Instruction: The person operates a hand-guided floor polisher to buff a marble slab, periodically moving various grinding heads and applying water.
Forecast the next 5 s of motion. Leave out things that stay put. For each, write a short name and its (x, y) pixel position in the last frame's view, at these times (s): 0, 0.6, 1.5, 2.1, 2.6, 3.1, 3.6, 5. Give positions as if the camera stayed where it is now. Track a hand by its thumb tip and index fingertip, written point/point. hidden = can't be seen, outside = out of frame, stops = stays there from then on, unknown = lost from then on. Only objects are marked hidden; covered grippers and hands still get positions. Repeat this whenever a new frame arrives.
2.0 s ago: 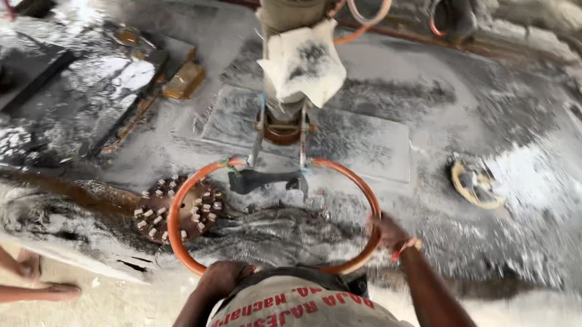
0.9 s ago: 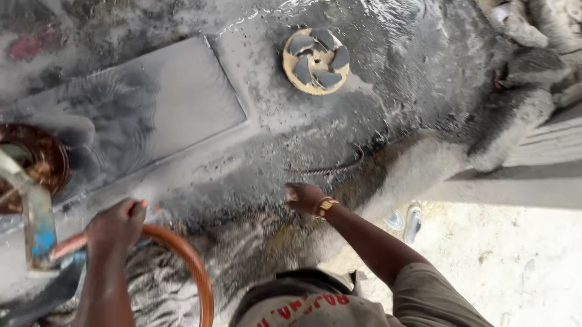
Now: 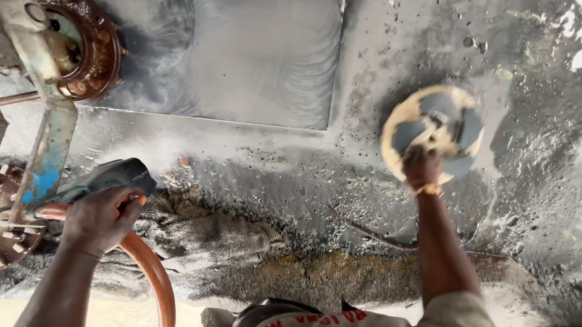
floor polisher with orange loop handle: (41, 100) outside outside outside outside outside outside outside
yellow-rimmed polishing disc with grey pads: (433, 134) (386, 191) (225, 90) (192, 73) stops
left hand: (140, 204)/(135, 199) (151, 202)/(152, 202) (156, 202)/(156, 198) (169, 182)/(169, 170) outside outside/(19, 321) outside outside
right hand: (408, 149)/(413, 151) (408, 153)/(417, 166) (250, 128)/(223, 113) (249, 202)/(250, 178) (194, 265)/(198, 239) outside outside unknown

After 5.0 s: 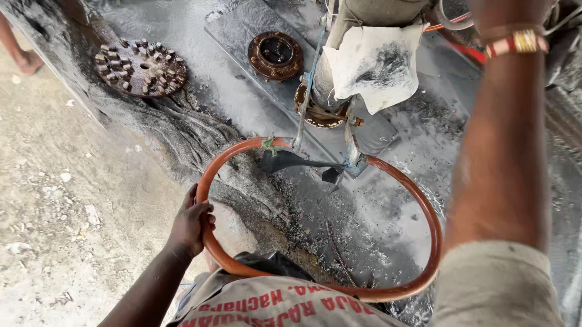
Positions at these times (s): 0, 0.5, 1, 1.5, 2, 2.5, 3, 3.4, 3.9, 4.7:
floor polisher with orange loop handle: (329, 95) (342, 96) (336, 102) (334, 93) (347, 89) (358, 94) (342, 106) (335, 111) (334, 121) (359, 137)
yellow-rimmed polishing disc with grey pads: (322, 107) (322, 107) (322, 107) (322, 107) (332, 100) (340, 103) (331, 112) (329, 117) (327, 125) (346, 138)
left hand: (206, 203)/(200, 183) (239, 219)/(225, 195) (272, 255)/(261, 257) (266, 248)/(255, 253) (299, 250)/(286, 252) (286, 241)/(275, 241) (259, 253)/(257, 249) (244, 262)/(252, 257) (240, 275)/(240, 272) (282, 295)/(284, 292)

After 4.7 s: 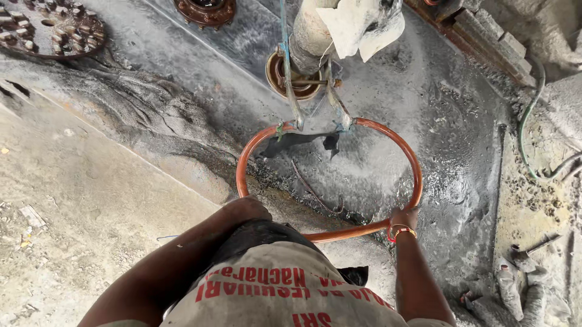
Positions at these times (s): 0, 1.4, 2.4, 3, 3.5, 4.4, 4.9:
floor polisher with orange loop handle: (306, 60) (324, 77) (342, 68) (347, 56) (347, 46) (319, 31) (320, 30)
yellow-rimmed polishing disc with grey pads: (294, 75) (310, 88) (323, 84) (333, 69) (335, 61) (317, 46) (315, 42)
left hand: (262, 223)/(263, 220) (281, 235)/(290, 235) (313, 212)/(321, 214) (321, 198)/(323, 196) (317, 184)/(317, 181) (261, 171)/(256, 166) (267, 168)/(263, 163)
right hand: (396, 208)/(411, 205) (420, 226)/(434, 225) (418, 222)/(437, 212) (412, 207)/(414, 204) (406, 193)/(407, 190) (338, 184)/(339, 181) (341, 177)/(343, 174)

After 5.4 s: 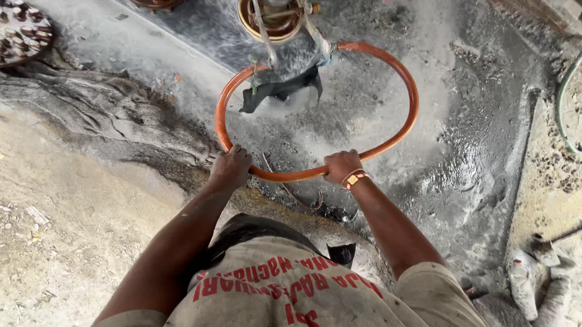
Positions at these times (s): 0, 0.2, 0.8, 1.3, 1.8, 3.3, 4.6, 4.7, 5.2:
floor polisher with orange loop handle: (282, 18) (295, 28) (330, 72) (344, 83) (350, 87) (368, 94) (312, 25) (302, 28) (261, 20)
yellow-rimmed polishing disc with grey pads: (271, 15) (280, 16) (300, 35) hidden hidden hidden (306, 38) (297, 42) (259, 44)
left hand: (248, 167)/(246, 162) (260, 169)/(259, 162) (285, 170)/(286, 161) (300, 167)/(300, 160) (305, 165)/(305, 158) (329, 173)/(330, 167) (285, 197)/(273, 198) (264, 198)/(255, 200) (211, 206)/(202, 209)
right hand: (325, 175)/(330, 170) (325, 177)/(329, 172) (356, 174)/(357, 171) (368, 167)/(369, 164) (372, 167)/(374, 164) (397, 173)/(397, 170) (338, 209)/(343, 205) (321, 217)/(325, 208) (335, 215)/(335, 212)

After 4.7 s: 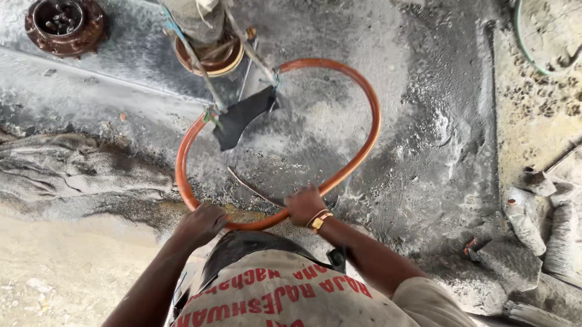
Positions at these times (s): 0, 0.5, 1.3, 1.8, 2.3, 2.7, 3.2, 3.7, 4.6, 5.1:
floor polisher with orange loop handle: (209, 36) (164, 41) (113, 52) (66, 49) (71, 32) (77, 14) outside outside (210, 24) (200, 13)
yellow-rimmed polishing disc with grey pads: (210, 52) (180, 64) (146, 72) (112, 69) (107, 53) (115, 40) (104, 22) (80, 8) (137, 12) (137, 12)
small brown grinding head with yellow segments: (65, 25) (65, 25) (65, 25) (65, 25) (65, 25) (65, 25) (65, 25) (65, 25) (71, 26) (63, 67)
left hand: (227, 215)/(220, 219) (176, 239)/(169, 243) (120, 248)/(126, 244) (62, 252)/(66, 248) (68, 229)/(77, 226) (96, 209)/(104, 202) (92, 196)/(102, 192) (39, 168)/(58, 158) (88, 56)/(88, 45) (79, 78)/(81, 74)
right hand: (291, 216)/(294, 205) (306, 210)/(306, 207) (268, 230)/(270, 226) (224, 239)/(225, 234) (211, 231)/(212, 227) (218, 208)/(220, 205) (173, 210)/(182, 203) (131, 222)/(145, 214) (151, 238)/(160, 236) unknown

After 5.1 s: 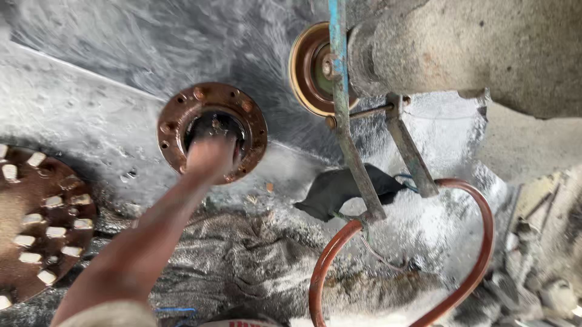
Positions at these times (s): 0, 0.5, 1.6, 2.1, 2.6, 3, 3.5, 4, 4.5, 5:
floor polisher with orange loop handle: (375, 76) (377, 66) (317, 100) (356, 152) (345, 145) (327, 152) (230, 159) (147, 143) (142, 76) (131, 31)
yellow-rimmed polishing disc with grey pads: (323, 69) (323, 69) (280, 70) (278, 77) (284, 81) (274, 79) (233, 66) (173, 62) (174, 66) (188, 48)
small brown grinding head with yellow segments: (213, 132) (216, 150) (219, 250) (219, 250) (219, 250) (219, 250) (219, 250) (219, 250) (219, 238) (210, 236)
left hand: (236, 150)/(229, 138) (260, 130)/(245, 116) outside outside outside outside outside outside outside outside

